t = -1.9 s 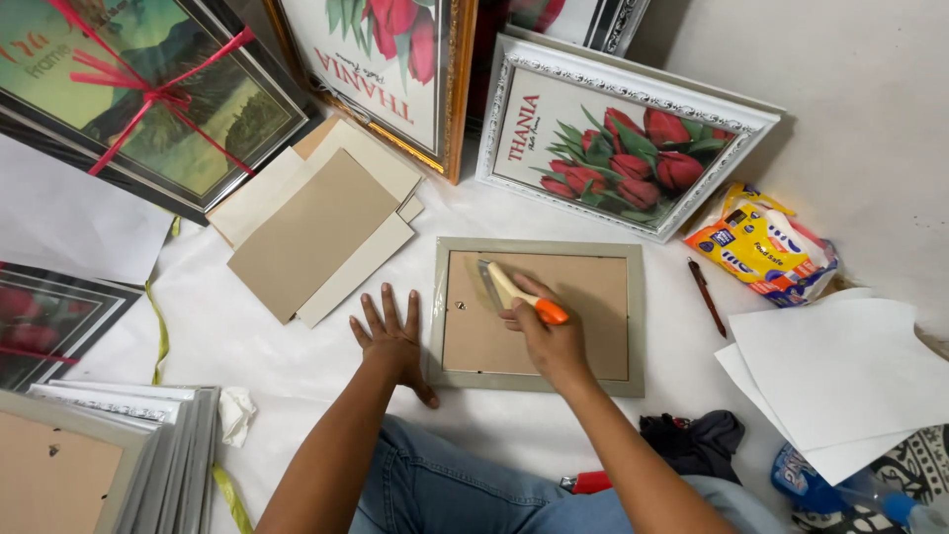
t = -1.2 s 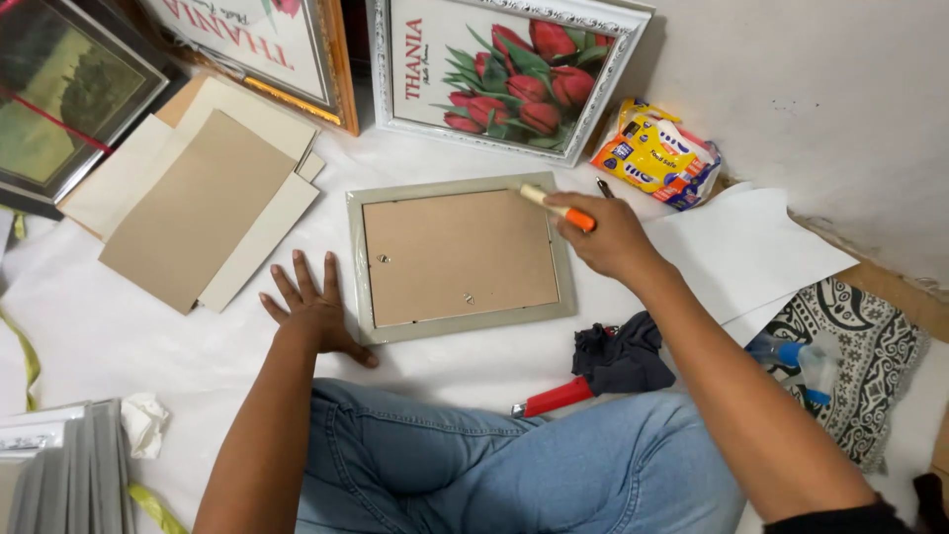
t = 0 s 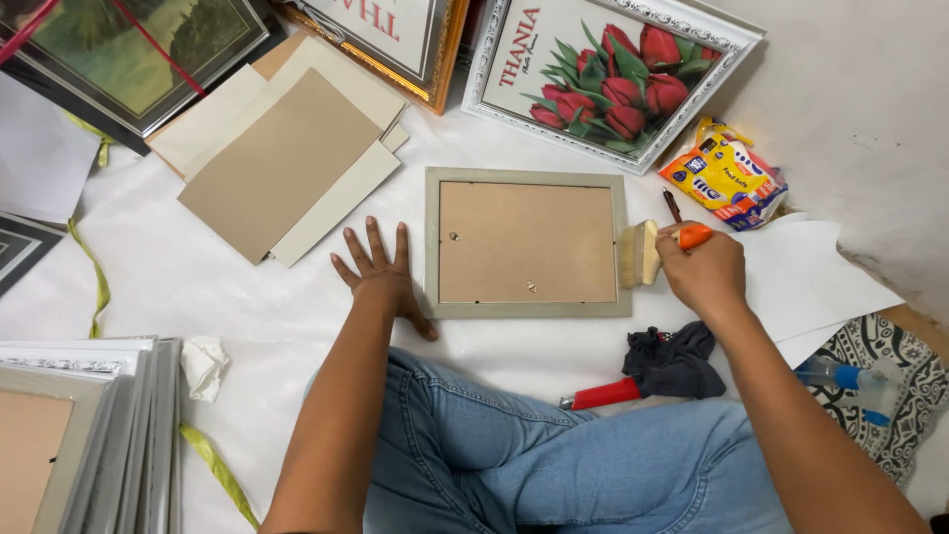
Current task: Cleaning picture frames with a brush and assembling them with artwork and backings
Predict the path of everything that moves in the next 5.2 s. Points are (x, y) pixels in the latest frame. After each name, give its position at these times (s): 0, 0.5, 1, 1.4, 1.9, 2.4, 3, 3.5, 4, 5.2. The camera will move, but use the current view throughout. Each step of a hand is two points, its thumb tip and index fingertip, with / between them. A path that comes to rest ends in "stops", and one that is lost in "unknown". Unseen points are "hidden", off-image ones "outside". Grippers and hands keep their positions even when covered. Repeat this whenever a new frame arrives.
paintbrush with orange-tipped handle: (660, 248) (440, 243) (630, 188) (428, 172) (682, 215) (666, 294) (666, 279) stops
left hand: (432, 337)/(396, 227) (432, 335)/(397, 225) (431, 336)/(396, 224) (432, 333)/(395, 224) (432, 338)/(398, 227) (434, 337)/(398, 226) (433, 339)/(396, 229) (434, 337)/(397, 226) (436, 338)/(400, 227) (444, 246)/(413, 239)
right hand: (662, 245)/(665, 245) (435, 253)/(431, 246) (630, 183)/(636, 191) (425, 182)/(424, 184) (680, 210)/(675, 212) (657, 266)/(667, 249) (587, 334)/(587, 306) (589, 321)/(589, 305) (617, 250)/(633, 248) (617, 245)/(627, 248)

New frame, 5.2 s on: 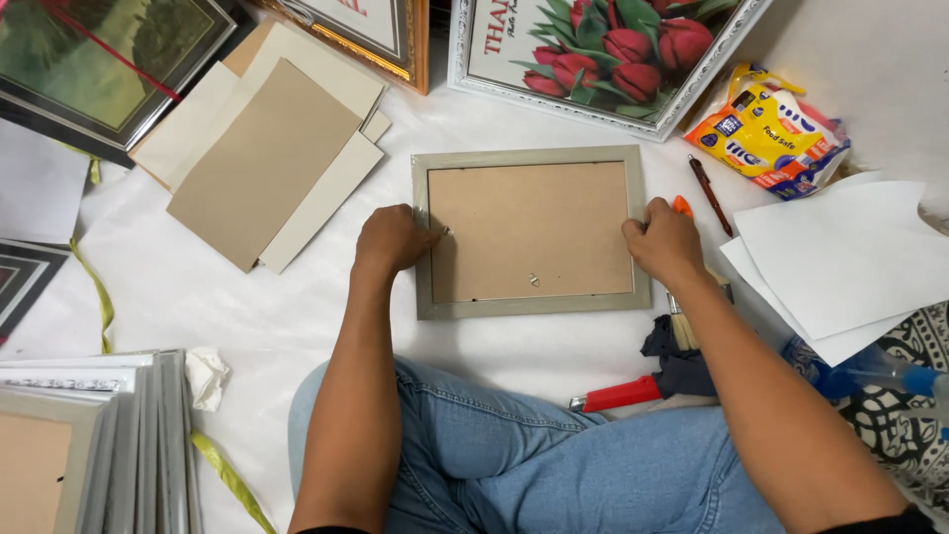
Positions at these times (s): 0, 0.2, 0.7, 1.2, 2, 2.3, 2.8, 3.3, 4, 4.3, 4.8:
brown backing board with metal hangers: (529, 231) (529, 231) (529, 231) (529, 231) (529, 231) (529, 231) (529, 231) (522, 227) (528, 221) (543, 187) (454, 105)
left hand: (439, 239)/(408, 232) (435, 239)/(409, 230) (441, 202)/(401, 172) (449, 210)/(405, 168) (431, 219)/(422, 212) (431, 222)/(431, 217) (433, 224)/(434, 219) (433, 226)/(436, 223) (448, 180)/(454, 183) (422, 144)/(437, 150) (320, 184)/(324, 155)
right hand: (633, 229)/(646, 231) (636, 231)/(646, 230) (591, 170)/(597, 140) (596, 162)/(596, 143) (456, 173)/(463, 123) (594, 259)/(597, 241) (618, 259)/(626, 240) (613, 268)/(618, 244) (614, 254)/(619, 237) (659, 188)/(652, 189) (683, 162)/(635, 181)

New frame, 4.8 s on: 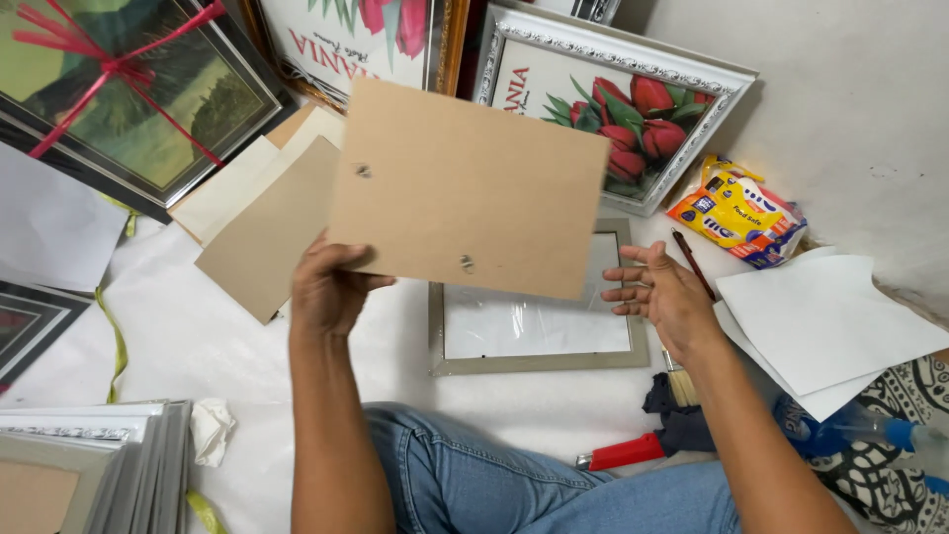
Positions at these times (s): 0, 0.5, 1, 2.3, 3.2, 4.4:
brown backing board with metal hangers: (469, 188) (306, 214) (327, 226) stops
clear plastic film: (531, 314) (531, 314) (531, 314) (548, 286) (526, 374) (525, 383)
creased white paper sheet: (531, 311) (531, 311) (531, 311) (531, 311) (531, 311) (564, 282)
left hand: (354, 251)/(357, 227) (259, 278)/(253, 283) (427, 267)/(402, 259) (474, 265)/(473, 261) (491, 308)/(487, 301) (498, 290)/(497, 257)
right hand: (662, 238)/(623, 253) (609, 263)/(616, 274) (613, 289)/(623, 267) (595, 290)/(605, 268) (567, 347)/(575, 361) (581, 318)/(610, 293)

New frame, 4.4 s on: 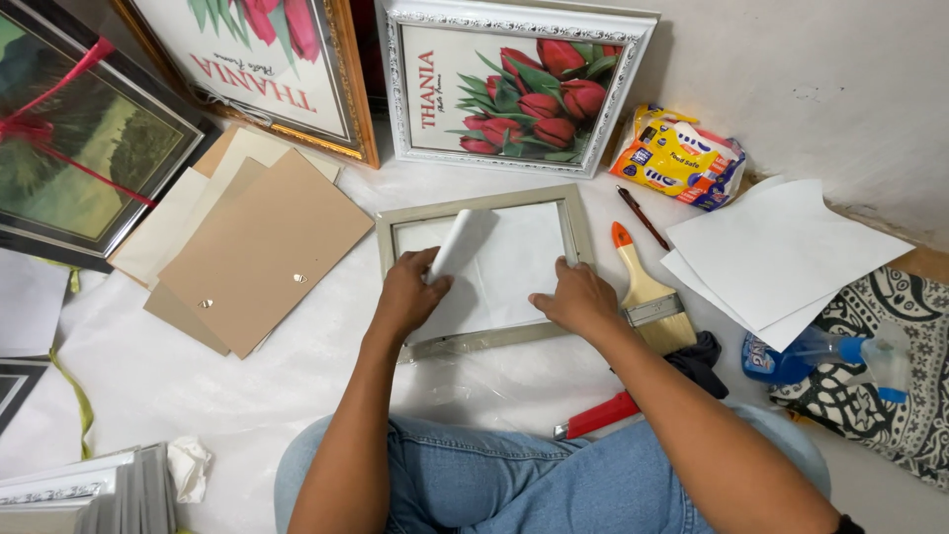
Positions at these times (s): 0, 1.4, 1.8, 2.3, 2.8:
creased white paper sheet: (489, 270) (724, 189) (789, 197) (739, 204) (733, 206)
left hand: (449, 283)/(444, 250) (424, 246)/(414, 222) (395, 244)/(390, 226) (406, 233)/(400, 222) (417, 233)/(410, 222)
right hand: (536, 296)/(564, 265) (831, 209)/(869, 199) (828, 215)/outside (663, 268)/(645, 220) (668, 292)/(668, 283)

